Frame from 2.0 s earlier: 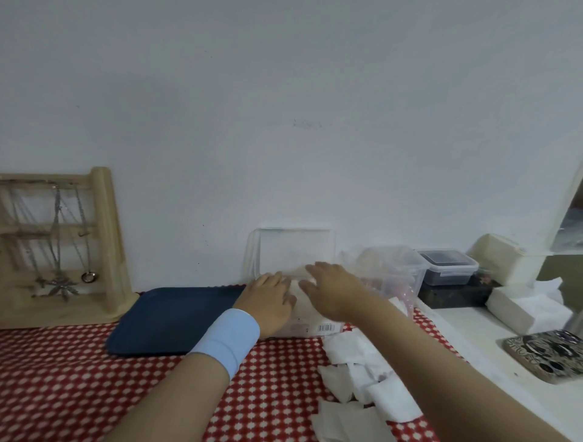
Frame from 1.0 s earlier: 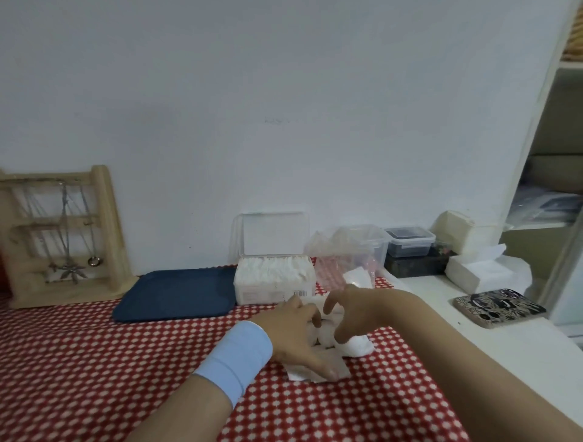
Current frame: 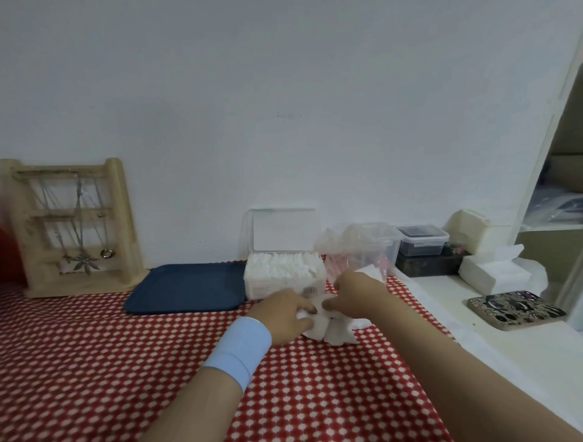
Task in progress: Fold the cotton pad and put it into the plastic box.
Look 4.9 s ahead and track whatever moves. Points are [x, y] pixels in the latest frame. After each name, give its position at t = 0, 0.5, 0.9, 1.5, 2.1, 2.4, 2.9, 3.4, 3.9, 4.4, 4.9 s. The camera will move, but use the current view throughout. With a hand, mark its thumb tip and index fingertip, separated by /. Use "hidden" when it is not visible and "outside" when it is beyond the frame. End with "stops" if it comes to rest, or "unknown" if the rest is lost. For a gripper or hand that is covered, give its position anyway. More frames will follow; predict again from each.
stack of white cotton pads: [319, 321] [294, 289] [262, 297] [257, 300] [255, 299] [256, 296] [258, 295] [249, 289] [251, 291] [256, 303] [252, 303]
left hand: [312, 319]/[318, 308] [295, 292]/[292, 279] [256, 290]/[262, 297] [242, 298]/[250, 295] [244, 297]/[253, 292] [245, 295]/[253, 292] [245, 295]/[251, 293] [238, 294]/[246, 289] [240, 290]/[252, 284] [255, 313]/[255, 296] [246, 297]/[253, 294]
right hand: [323, 303]/[336, 298] [298, 290]/[303, 292] [264, 290]/[264, 276] [257, 290]/[261, 287] [243, 289]/[250, 290] [251, 279]/[251, 288] [265, 281]/[266, 290] [252, 274]/[254, 277] [251, 281]/[258, 285] [258, 293]/[257, 288] [262, 291]/[260, 289]

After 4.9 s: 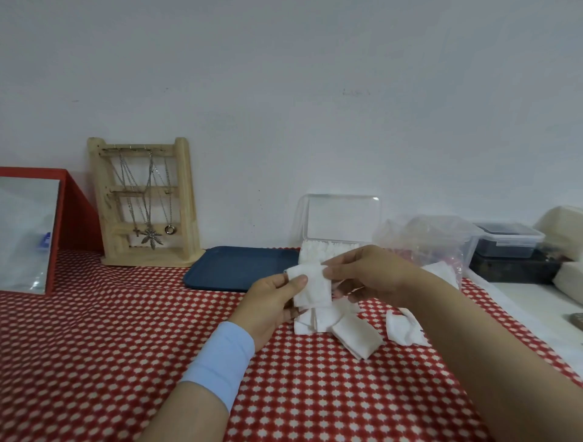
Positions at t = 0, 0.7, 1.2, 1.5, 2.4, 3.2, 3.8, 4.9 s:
stack of white cotton pads: [311, 286] [307, 273] [313, 281] [314, 285] [310, 278] [309, 283] [321, 292] [318, 290]
small bunch of white cotton pads: [356, 335] [356, 335] [356, 335] [356, 335] [356, 335] [349, 285] [325, 289] hidden
left hand: [305, 279]/[312, 277] [295, 270]/[301, 271] [297, 259]/[314, 269] [309, 282]/[314, 277] [298, 267]/[306, 268] [300, 274]/[305, 275] [309, 275]/[322, 281] [310, 281]/[317, 283]
right hand: [324, 273]/[320, 272] [320, 254]/[314, 262] [323, 262]/[321, 271] [319, 268]/[317, 268] [314, 267]/[315, 277] [340, 289]/[343, 279] [314, 296]/[322, 280] [394, 331]/[374, 320]

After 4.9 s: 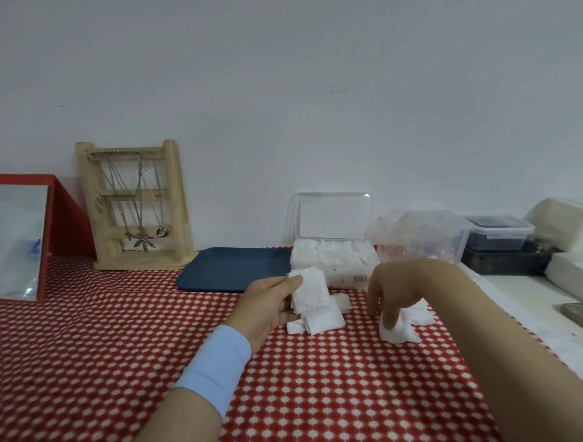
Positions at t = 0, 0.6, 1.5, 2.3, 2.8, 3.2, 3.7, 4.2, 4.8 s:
stack of white cotton pads: [309, 289] [314, 296] [311, 286] [296, 274] [293, 270] [301, 264] [303, 264] [297, 268] [305, 272]
white cotton pad: [397, 329] [321, 285] hidden hidden hidden hidden hidden hidden hidden
left hand: [300, 280]/[307, 282] [305, 279]/[313, 287] [306, 276]/[312, 275] [291, 266]/[303, 265] [287, 266]/[302, 269] [286, 253]/[303, 258] [293, 277]/[304, 269] [295, 273]/[302, 271] [296, 273]/[306, 269]
right hand: [384, 327]/[365, 317] [314, 279]/[305, 267] [305, 267]/[304, 268] [322, 265]/[290, 244] [301, 275]/[297, 274] [307, 248]/[306, 258] [316, 235]/[314, 247] [290, 281]/[289, 267] [304, 263]/[304, 252]

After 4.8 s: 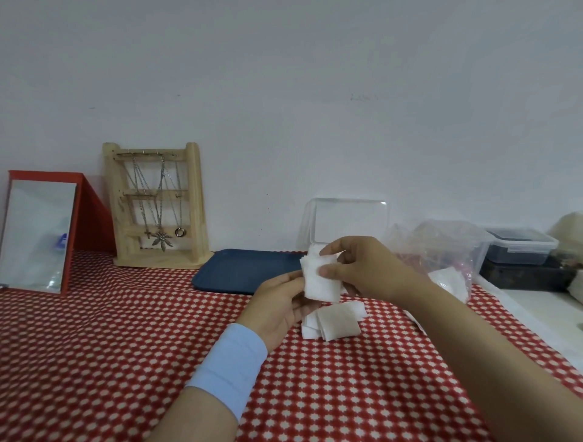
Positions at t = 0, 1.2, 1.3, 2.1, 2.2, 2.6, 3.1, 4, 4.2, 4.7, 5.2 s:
stack of white cotton pads: [322, 277] [314, 274] [317, 277] [325, 286] [327, 284] [352, 251] [390, 238] [374, 267] [367, 259] [375, 255] hidden
small stack of white cotton pads: [338, 322] [338, 322] [338, 322] [338, 322] [338, 322] [338, 322] [338, 322] [338, 322] [338, 322] [338, 322] [361, 311]
left hand: [313, 277]/[322, 274] [299, 267]/[303, 272] [304, 268]/[309, 273] [326, 291]/[325, 277] [332, 301]/[322, 275] [340, 261]/[321, 231] [381, 256]/[368, 271] [362, 261]/[367, 256] [367, 264]/[367, 247] [368, 264]/[367, 240] [366, 317]/[376, 303]
right hand: [321, 268]/[322, 257] [331, 241]/[334, 248] [327, 250]/[327, 255] [322, 275]/[320, 259] [327, 273]/[320, 267] [356, 240]/[357, 247] [393, 234]/[400, 243] [376, 258]/[382, 267] [386, 261]/[381, 268] [398, 263]/[386, 265] [423, 327]/[406, 286]

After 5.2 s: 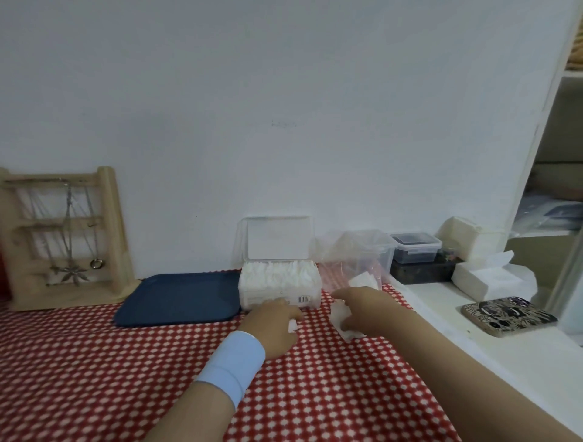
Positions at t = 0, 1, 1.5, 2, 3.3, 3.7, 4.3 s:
overlapping white cotton pads: [344, 320] [290, 305] [288, 306] [280, 311] [276, 307] [284, 305] hidden
small stack of white cotton pads: [291, 325] [261, 312] [256, 314] [265, 321] [265, 319] [264, 317] [267, 315]
left hand: [296, 330]/[305, 315] [252, 307]/[257, 313] [251, 306]/[261, 304] [274, 319]/[274, 309] [263, 299]/[274, 299] [258, 304]/[267, 304] [265, 311]/[270, 305]
right hand: [344, 331]/[331, 294] [276, 302]/[278, 301] [268, 306]/[270, 305] [269, 297]/[270, 304] [278, 297]/[283, 308] [283, 301]/[289, 312] [268, 302]/[277, 294]

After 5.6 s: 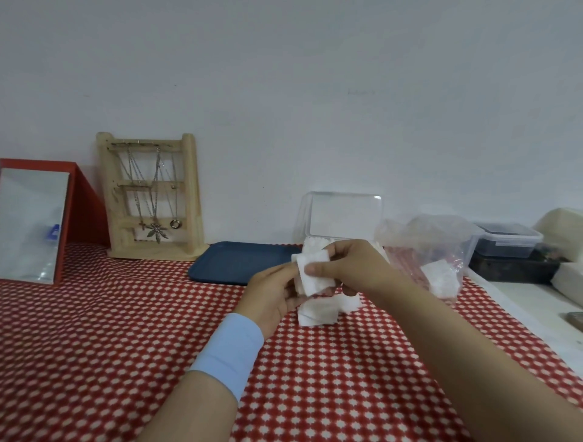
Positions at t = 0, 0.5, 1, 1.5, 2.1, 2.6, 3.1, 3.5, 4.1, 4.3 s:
small stack of white cotton pads: [313, 272] [317, 275] [300, 274] [286, 271] [308, 276] [303, 277] [317, 273] [293, 271] [280, 274] [295, 273]
white cotton pad: [347, 303] [347, 303] [339, 298] [334, 273] [320, 262] [322, 255] [320, 271] hidden hidden hidden
white cotton pad: [318, 313] [318, 313] [318, 313] [318, 313] [318, 313] [318, 313] [318, 313] [318, 313] [326, 277] [320, 264]
left hand: [305, 263]/[314, 264] [305, 258]/[318, 263] [301, 282]/[300, 268] [282, 268]/[284, 264] [315, 274]/[315, 267] [296, 264]/[299, 263] [307, 256]/[313, 265] [295, 278]/[293, 266] [274, 267]/[275, 267] [292, 265]/[294, 265]
right hand: [305, 269]/[315, 268] [305, 267]/[336, 273] [338, 314]/[326, 293] [338, 266]/[337, 268] [321, 267]/[317, 244] [328, 250]/[331, 253] [312, 266]/[322, 259] [325, 282]/[326, 280] [323, 284]/[324, 279] [315, 269]/[315, 269]

